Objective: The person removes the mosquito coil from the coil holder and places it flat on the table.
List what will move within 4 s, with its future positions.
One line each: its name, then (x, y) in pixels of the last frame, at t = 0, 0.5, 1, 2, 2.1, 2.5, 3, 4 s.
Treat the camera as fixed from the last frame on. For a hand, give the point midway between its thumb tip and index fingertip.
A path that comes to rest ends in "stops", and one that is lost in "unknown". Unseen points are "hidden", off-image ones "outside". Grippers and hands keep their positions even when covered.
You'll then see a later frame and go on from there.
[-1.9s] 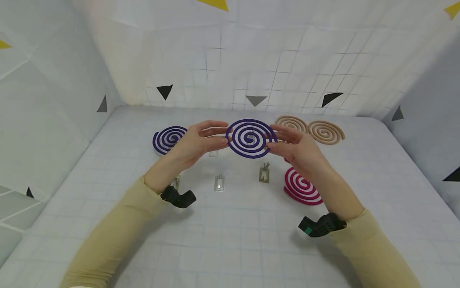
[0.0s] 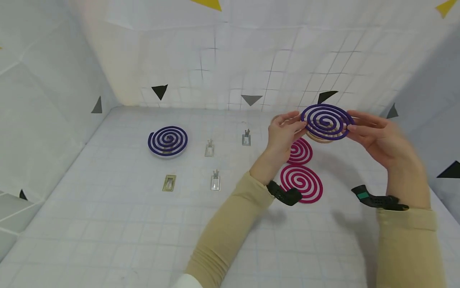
purple mosquito coil: (327, 122) (328, 132) (332, 139) (334, 150) (335, 151) (334, 154) stops
left hand: (308, 116) (312, 129) (315, 136) (321, 154) (322, 155) (325, 157) stops
right hand: (353, 119) (353, 128) (357, 135) (359, 146) (360, 147) (357, 151) (358, 153) (359, 149)

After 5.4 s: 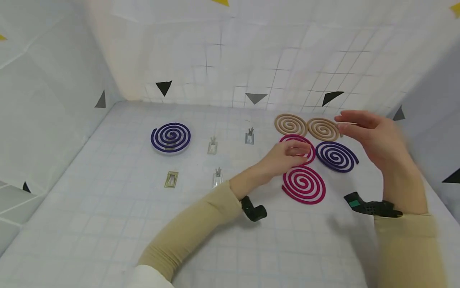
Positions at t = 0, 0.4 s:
left hand: (314, 154) (245, 137)
right hand: (345, 119) (302, 114)

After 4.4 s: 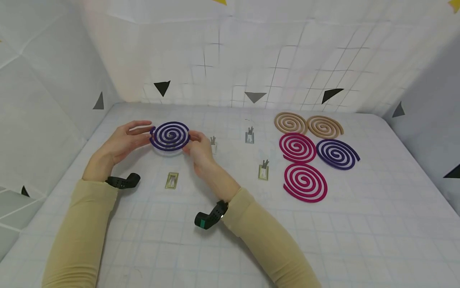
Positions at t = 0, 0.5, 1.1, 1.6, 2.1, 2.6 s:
purple mosquito coil: (170, 136) (170, 134) (175, 122) (178, 117) (184, 115) (211, 120)
left hand: (155, 129) (155, 128) (156, 116) (158, 111) (163, 109) (191, 116)
right hand: (191, 139) (192, 137) (200, 123) (203, 117) (210, 113) (238, 118)

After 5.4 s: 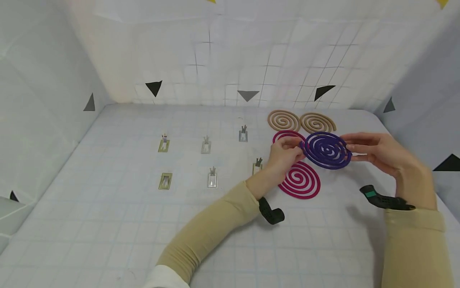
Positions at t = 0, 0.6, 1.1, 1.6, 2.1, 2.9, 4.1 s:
purple mosquito coil: (327, 150) (337, 165) (344, 177) (348, 184) stops
left hand: (307, 146) (320, 160) (326, 169) (331, 174) (338, 182) (336, 182) (328, 171)
right hand: (349, 142) (359, 157) (365, 168) (369, 174) (369, 172) (369, 171) (371, 163)

